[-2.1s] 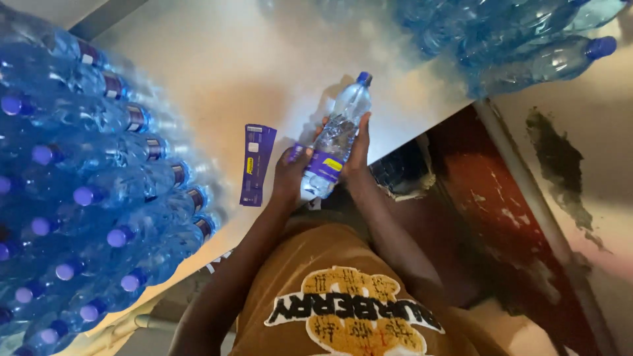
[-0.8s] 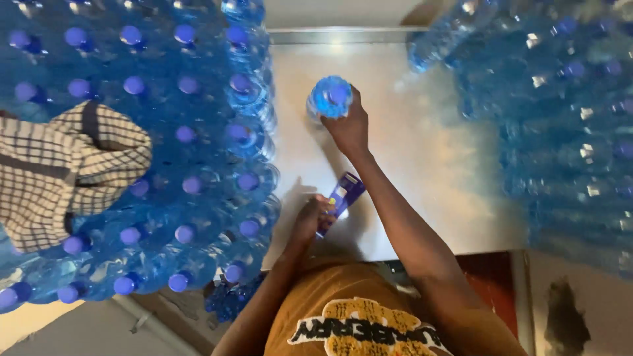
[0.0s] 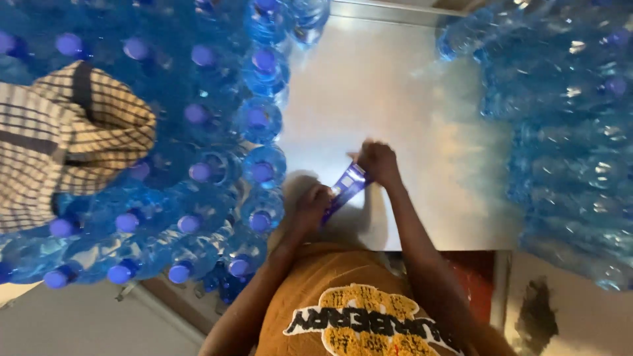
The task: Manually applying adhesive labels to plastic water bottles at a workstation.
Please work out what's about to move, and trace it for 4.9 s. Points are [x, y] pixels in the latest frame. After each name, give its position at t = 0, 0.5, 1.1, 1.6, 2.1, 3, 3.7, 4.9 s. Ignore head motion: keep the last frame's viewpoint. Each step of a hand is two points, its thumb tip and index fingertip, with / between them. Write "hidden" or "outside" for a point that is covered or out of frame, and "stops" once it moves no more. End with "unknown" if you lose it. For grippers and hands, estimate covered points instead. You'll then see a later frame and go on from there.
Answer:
purple label with white back: hidden hidden [425, 255] [431, 287] [427, 246] [446, 250] [484, 281] hidden
white backing paper strip: hidden hidden hidden hidden hidden [484, 276] hidden [369, 271]
left hand: [330, 191]/[332, 192] [369, 169]/[368, 164] [418, 203]/[418, 213] [451, 262]/[437, 249] [447, 246]/[440, 231] [456, 224]/[461, 229] [507, 256]/[512, 251] [428, 240]/[437, 219]
right hand: [354, 149]/[361, 141] [374, 180]/[371, 171] [424, 230]/[427, 219] [450, 238]/[450, 226] [445, 250]/[444, 231] [478, 272]/[486, 262] [515, 281]/[507, 259] outside

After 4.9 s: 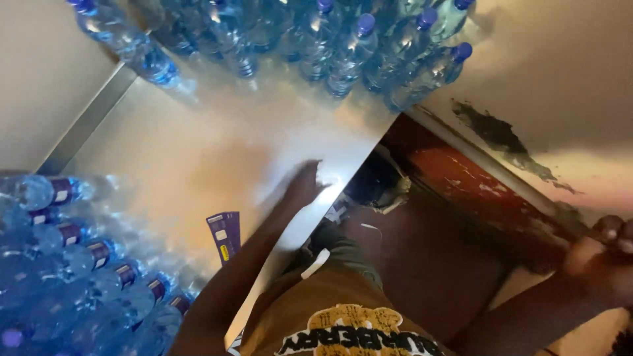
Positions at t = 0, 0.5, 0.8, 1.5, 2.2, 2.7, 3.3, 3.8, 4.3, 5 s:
blue plastic water bottle: [350, 59] [349, 67] [292, 170] [291, 192] [292, 189] [284, 191] [282, 196] [284, 187] [231, 179] [33, 210]
stack of purple labels: [225, 242] [225, 242] [225, 242] [225, 242] [225, 242] [225, 242] [225, 242] [225, 242] [225, 242] [214, 255]
purple label with white back: hidden [471, 150] [279, 192] [284, 226] [289, 227] [282, 227] [278, 223] [288, 224] [239, 222] hidden
left hand: [329, 191]/[321, 168] [354, 88]/[321, 62] [305, 172]/[286, 167] [275, 221]/[266, 220] [281, 220]/[277, 225] [272, 213]/[272, 213] [267, 218]/[268, 227] [260, 218]/[262, 212] [206, 238]/[245, 218] [195, 258]/[212, 256]
right hand: outside [467, 219]/[483, 192] [329, 201]/[321, 193] [304, 227]/[309, 215] [313, 219]/[322, 207] [291, 217]/[297, 207] [288, 182]/[273, 183] [310, 159]/[270, 165] [243, 166]/[229, 163] [20, 238]/[23, 185]

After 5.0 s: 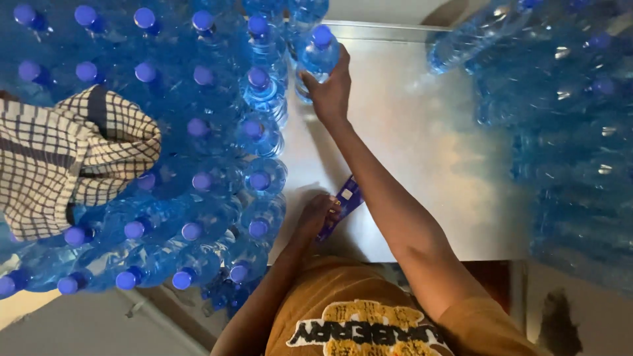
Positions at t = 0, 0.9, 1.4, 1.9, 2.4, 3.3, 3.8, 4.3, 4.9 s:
blue plastic water bottle: [318, 61] [302, 55] stops
blue plastic water bottle: hidden hidden hidden hidden hidden hidden [529, 89] [399, 178] [436, 200]
purple label with white back: hidden hidden [398, 214] [424, 238] [412, 181] [553, 314] outside [461, 215] [413, 221]
left hand: [332, 197]/[338, 207] [348, 187]/[346, 188] [402, 197]/[406, 195] [425, 218]/[425, 221] [404, 160]/[406, 154] [416, 213]/[415, 214] [526, 120]/[513, 75] [394, 155]/[395, 160] [407, 206]/[400, 203]
right hand: [295, 69]/[334, 41] [362, 189]/[364, 186] [430, 219]/[435, 202] [440, 237]/[445, 228] [393, 274]/[399, 263] [572, 321]/[576, 318] outside [480, 250]/[495, 243] [432, 234]/[444, 224]

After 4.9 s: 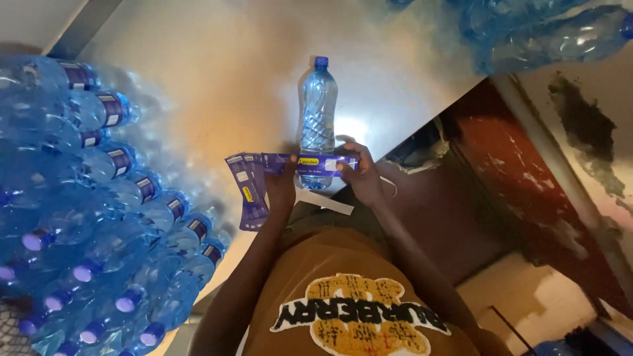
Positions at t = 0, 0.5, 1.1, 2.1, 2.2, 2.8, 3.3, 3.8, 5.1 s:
blue plastic water bottle: [318, 124] [318, 122] [312, 123] [292, 134] [298, 130] [291, 140] [216, 124] [81, 149] [94, 144]
stack of purple labels: [249, 192] [249, 192] [249, 192] [249, 192] [249, 192] [249, 192] [249, 192] [248, 207] [253, 190]
purple label with white back: [310, 164] [311, 163] [308, 162] [288, 168] [293, 163] [295, 178] [229, 169] hidden hidden
left hand: [293, 154]/[290, 153] [299, 155]/[296, 158] [289, 154]/[292, 160] [270, 156]/[273, 160] [281, 159]/[281, 164] [266, 169]/[269, 171] [223, 192]/[256, 176] [217, 201]/[226, 210] [231, 191]/[236, 189]
right hand: [333, 163]/[343, 141] [342, 158]/[351, 142] [334, 155]/[346, 143] [294, 130]/[291, 125] [281, 118]/[288, 117] [314, 110]/[263, 123] [205, 130]/[211, 112] [75, 177]/[63, 131] [263, 183]/[263, 180]

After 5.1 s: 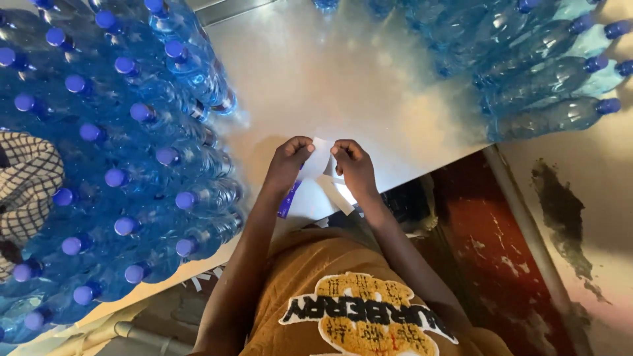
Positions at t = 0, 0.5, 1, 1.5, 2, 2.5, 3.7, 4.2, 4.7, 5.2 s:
blue plastic water bottle: hidden hidden hidden hidden hidden [478, 46] [478, 46] [393, 142] [391, 141] [384, 145]
purple label with white back: [315, 163] [333, 164] [289, 127] [346, 173] [502, 167] [588, 197] [384, 150] [388, 161] [385, 161] [377, 163]
left hand: [310, 144]/[312, 146] [322, 152]/[326, 153] [269, 118]/[270, 114] [357, 153]/[353, 149] [369, 168]/[367, 167] [481, 74]/[458, 39] [361, 191]/[352, 177] [385, 154]/[377, 153] [378, 151]/[372, 157] [372, 154]/[368, 159]
right hand: [335, 149]/[332, 150] [335, 159]/[348, 143] [347, 216]/[348, 206] [352, 163]/[350, 153] [553, 173]/[553, 169] [618, 234]/[617, 230] [412, 159]/[413, 155] [413, 163]/[414, 170] [414, 164]/[411, 167] [399, 165]/[397, 171]

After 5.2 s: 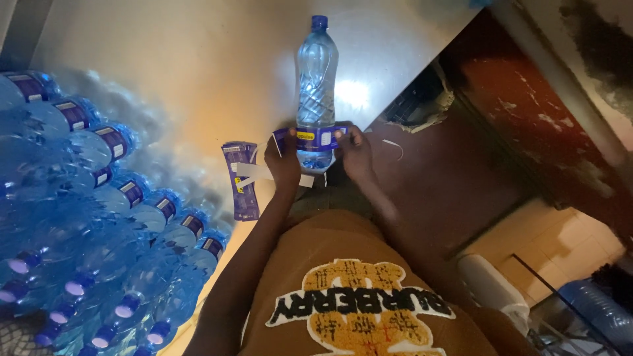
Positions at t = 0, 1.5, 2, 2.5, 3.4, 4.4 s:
blue plastic water bottle: [316, 96] [285, 109] [115, 220] [83, 216] [119, 262] [119, 262]
stack of purple labels: [242, 181] [242, 181] [244, 188] [250, 179] [254, 167] [232, 228]
purple label with white back: [311, 137] [283, 165] hidden hidden hidden hidden
white backing paper strip: [267, 174] [267, 174] [267, 174] [286, 187] [311, 205] hidden
left hand: [299, 129]/[299, 135] [239, 187]/[245, 159] [197, 190]/[211, 173] [256, 188]/[230, 177] [262, 182]/[244, 177] [284, 213]/[289, 210]
right hand: [337, 128]/[338, 136] [332, 75]/[268, 74] [141, 230]/[121, 178] [122, 209]/[97, 165] [324, 210]/[335, 195] [299, 202]/[295, 199]

